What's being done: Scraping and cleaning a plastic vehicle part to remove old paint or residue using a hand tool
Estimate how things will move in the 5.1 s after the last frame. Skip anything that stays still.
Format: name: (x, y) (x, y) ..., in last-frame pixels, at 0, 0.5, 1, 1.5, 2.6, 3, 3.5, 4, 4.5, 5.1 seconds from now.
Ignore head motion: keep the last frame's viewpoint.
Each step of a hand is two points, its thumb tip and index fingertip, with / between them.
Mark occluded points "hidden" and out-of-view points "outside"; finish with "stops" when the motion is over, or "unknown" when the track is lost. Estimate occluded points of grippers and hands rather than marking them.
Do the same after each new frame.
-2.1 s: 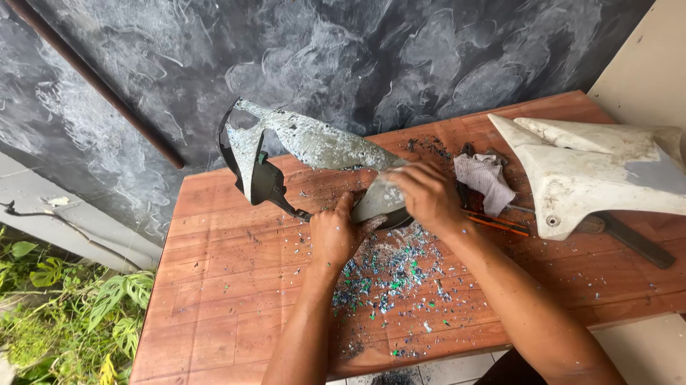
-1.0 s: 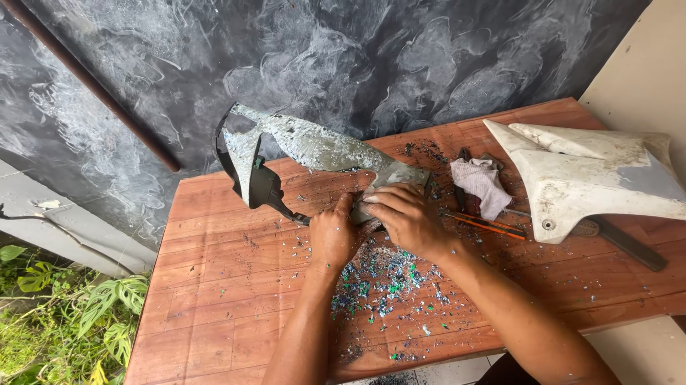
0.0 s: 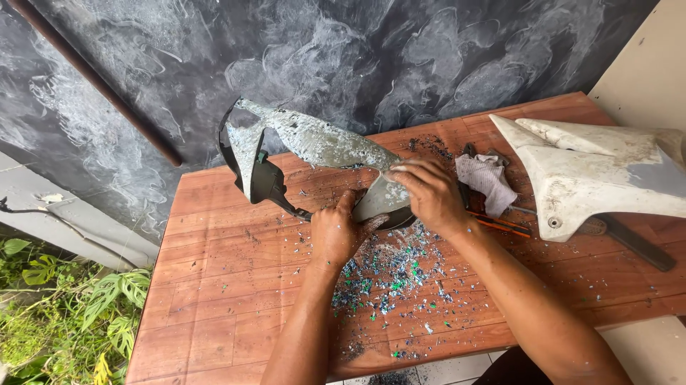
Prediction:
gray plastic fairing with flaking paint: (322, 144) (321, 144) (323, 145) (321, 143) (307, 139) (313, 137) (314, 140) (314, 138) (321, 140) (323, 140)
small folded piece of sandpaper: (390, 174) (374, 192) (383, 182) (401, 170) (420, 227) stops
orange and black utility knife: (496, 224) (496, 224) (496, 224) (496, 224) (496, 224) (468, 214) (463, 197) (407, 196) stops
left hand: (377, 222)/(357, 204) (373, 223)/(356, 203) (376, 221)/(358, 203) (373, 220)/(357, 200) (345, 217)/(331, 196) (356, 219)/(339, 192) (363, 214)/(346, 185) (372, 221)/(343, 188) (372, 222)/(348, 186) (368, 216)/(343, 196)
right hand: (402, 179)/(387, 174) (383, 198)/(369, 194) (394, 186)/(381, 185) (414, 175)/(401, 170) (421, 232)/(415, 224) (469, 216)/(466, 200) (458, 202)/(449, 185) (393, 197)/(386, 186) (407, 199)/(389, 179) (408, 199)/(398, 192)

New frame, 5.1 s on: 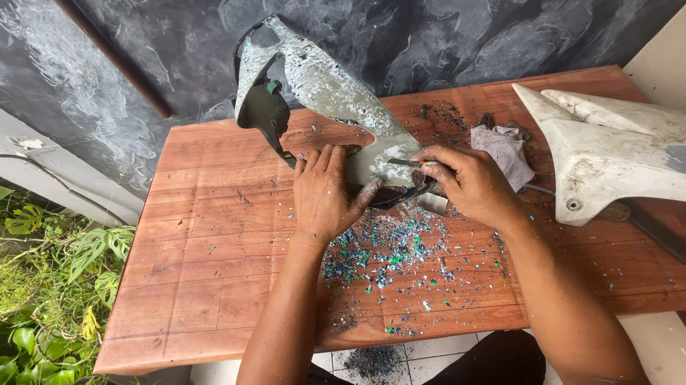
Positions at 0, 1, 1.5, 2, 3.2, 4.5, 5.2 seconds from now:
orange and black utility knife: (427, 164) (441, 165) (442, 165) (444, 166) (447, 184) stops
left hand: (377, 184)/(351, 160) (369, 188)/(367, 163) (368, 187)/(360, 169) (369, 189)/(363, 168) (375, 187)/(365, 144) stops
right hand: (425, 167)/(413, 158) (390, 167)/(387, 162) (388, 169)/(382, 166) (392, 170)/(384, 167) (411, 187)/(386, 181) (408, 189)/(381, 179) (406, 190)/(382, 180)

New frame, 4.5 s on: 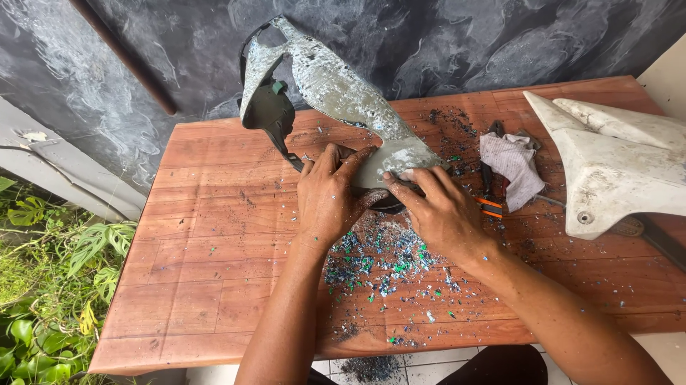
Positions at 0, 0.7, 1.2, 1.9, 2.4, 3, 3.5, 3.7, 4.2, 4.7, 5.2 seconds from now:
orange and black utility knife: (453, 197) (453, 197) (452, 196) (469, 199) (462, 199) stops
right hand: (415, 197)/(387, 186) (412, 198)/(389, 187) (411, 198)/(386, 187) (430, 199)/(409, 187) (423, 197)/(402, 185) (425, 202)/(403, 190) (415, 197)/(393, 180) (422, 201)/(400, 188) (418, 198)/(396, 184) stops

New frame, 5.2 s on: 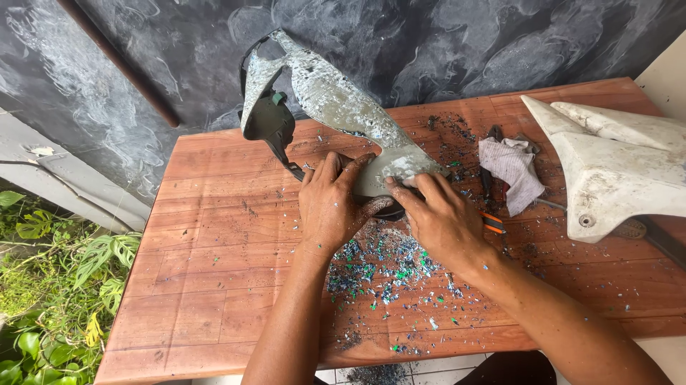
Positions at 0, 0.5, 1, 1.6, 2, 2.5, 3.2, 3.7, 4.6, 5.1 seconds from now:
orange and black utility knife: (456, 205) (450, 203) (457, 207) (457, 206) (453, 206) (477, 207) (471, 206) (471, 206) (467, 208) (472, 203)
right hand: (415, 204)/(395, 192) (407, 203)/(390, 192) (415, 205)/(398, 196) (416, 203)/(396, 191) (411, 201)/(393, 190) (437, 209)/(416, 199) (430, 203)/(414, 201) (429, 204)/(414, 203) (423, 205)/(405, 200) (429, 197)/(411, 189)

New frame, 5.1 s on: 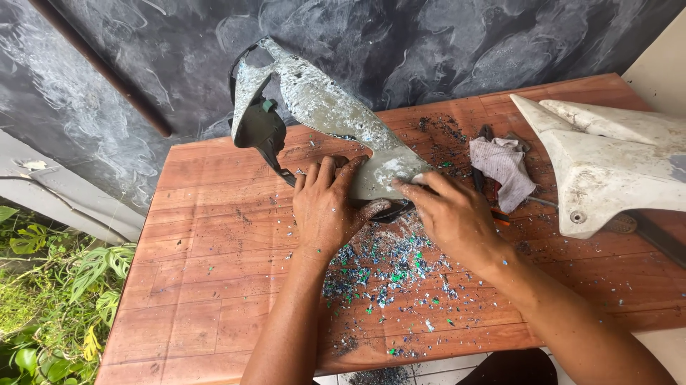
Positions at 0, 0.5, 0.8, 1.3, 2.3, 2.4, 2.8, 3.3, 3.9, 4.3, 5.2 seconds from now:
orange and black utility knife: (463, 203) (468, 211) (458, 211) (461, 211) (459, 208) (453, 201) (457, 204) (458, 205) (463, 203) (464, 203) (427, 188)
right hand: (421, 198)/(402, 191) (430, 215)/(407, 199) (418, 210)/(401, 199) (418, 210)/(403, 197) (412, 206)/(402, 197) (407, 199)/(398, 192) (411, 202)/(398, 192) (412, 204)/(399, 195) (418, 197)/(404, 188) (422, 202)/(404, 189) (424, 180)/(412, 162)

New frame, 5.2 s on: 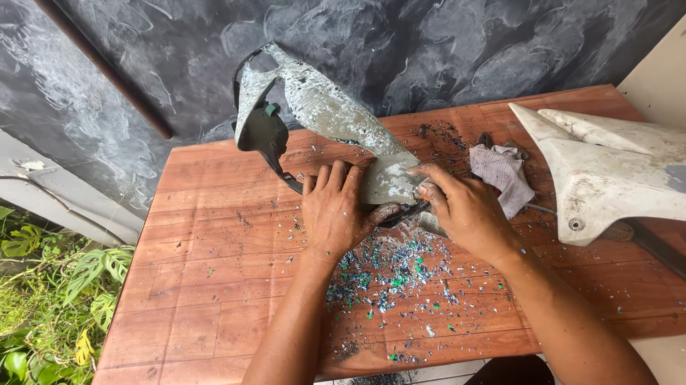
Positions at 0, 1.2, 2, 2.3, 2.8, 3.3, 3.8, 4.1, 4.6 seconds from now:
orange and black utility knife: (429, 195) (462, 210) (428, 195) (448, 199) (470, 218) (468, 217) (469, 213) (448, 204) (445, 267)
right hand: (426, 187)/(414, 169) (414, 211)/(406, 199) (430, 196)/(407, 174) (425, 207)/(408, 194) (440, 221)/(418, 208) (434, 219)/(421, 209) (436, 215)/(419, 204) (438, 206)/(418, 194) (431, 261)/(422, 254)

